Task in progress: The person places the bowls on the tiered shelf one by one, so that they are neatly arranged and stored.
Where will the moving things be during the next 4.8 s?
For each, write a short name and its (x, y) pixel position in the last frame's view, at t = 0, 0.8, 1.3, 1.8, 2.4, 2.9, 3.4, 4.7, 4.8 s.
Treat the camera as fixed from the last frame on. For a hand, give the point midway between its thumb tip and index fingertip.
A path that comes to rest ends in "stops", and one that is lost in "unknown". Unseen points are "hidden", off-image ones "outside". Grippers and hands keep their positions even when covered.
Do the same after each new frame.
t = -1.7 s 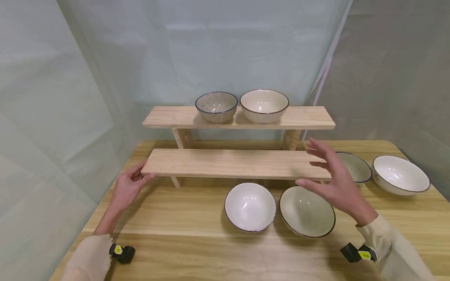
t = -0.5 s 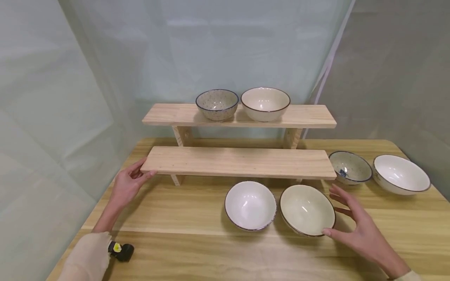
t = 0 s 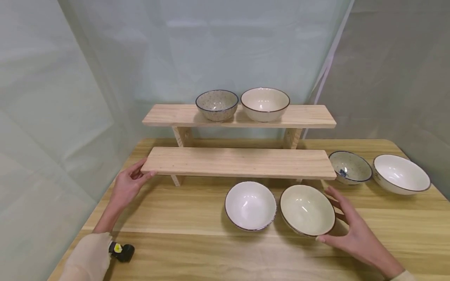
cream bowl with brown rim and green leaf pattern: (307, 211) (307, 211) (307, 211) (307, 211) (307, 211) (307, 210) (310, 208) (317, 189) (318, 187)
right hand: (314, 212) (309, 213) (309, 212) (308, 212) (309, 213) (310, 213) (312, 210) (323, 194) (324, 192)

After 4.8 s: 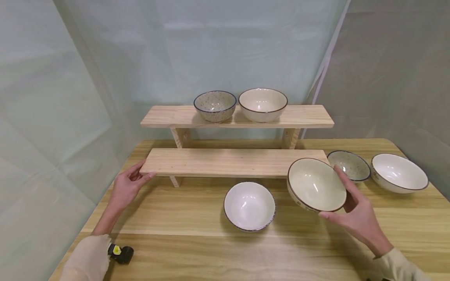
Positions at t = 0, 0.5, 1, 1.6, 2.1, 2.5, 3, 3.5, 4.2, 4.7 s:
cream bowl with brown rim and green leaf pattern: (316, 187) (317, 173) (318, 159) (321, 146) (322, 137) (322, 130) (321, 124) (320, 117) (319, 112) (318, 108)
right hand: (322, 192) (323, 177) (324, 164) (326, 150) (327, 140) (328, 134) (327, 126) (326, 119) (323, 112) (322, 107)

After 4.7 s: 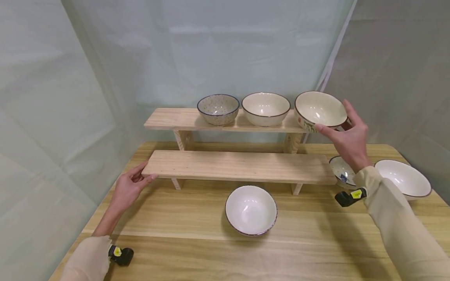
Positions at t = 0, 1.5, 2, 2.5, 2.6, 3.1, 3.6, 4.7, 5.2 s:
right hand: (325, 112) (323, 107) (325, 107) (334, 116) (334, 121) (322, 147) (303, 173) (271, 206) (262, 212)

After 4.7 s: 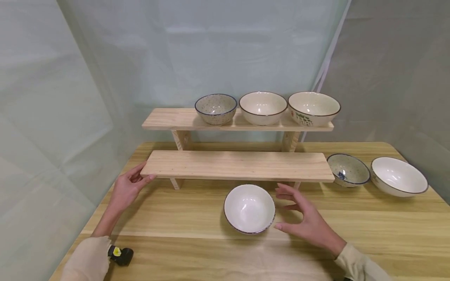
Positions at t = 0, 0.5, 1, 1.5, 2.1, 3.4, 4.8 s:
right hand: (269, 205) (260, 210) (254, 210) (251, 209) (250, 210) (250, 210) (252, 206)

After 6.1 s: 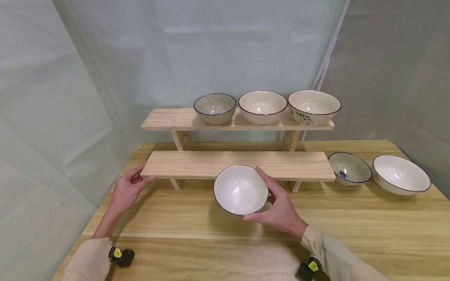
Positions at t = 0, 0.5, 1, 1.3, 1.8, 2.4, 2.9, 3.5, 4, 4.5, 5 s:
white bowl with thin dark rim: (241, 191) (238, 184) (229, 177) (225, 172) (222, 169) (219, 165) (218, 161) stops
right hand: (243, 192) (240, 186) (232, 178) (228, 173) (225, 169) (222, 165) (219, 162) (217, 159) (217, 158) (218, 158) (225, 162)

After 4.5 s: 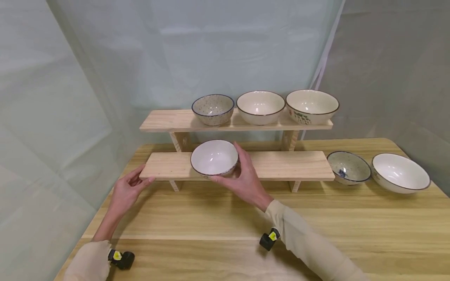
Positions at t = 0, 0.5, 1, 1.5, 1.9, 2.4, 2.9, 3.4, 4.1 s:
right hand: (217, 159) (224, 163) (235, 170) (254, 178) (271, 185) (290, 186) (309, 187) (326, 186) (342, 183)

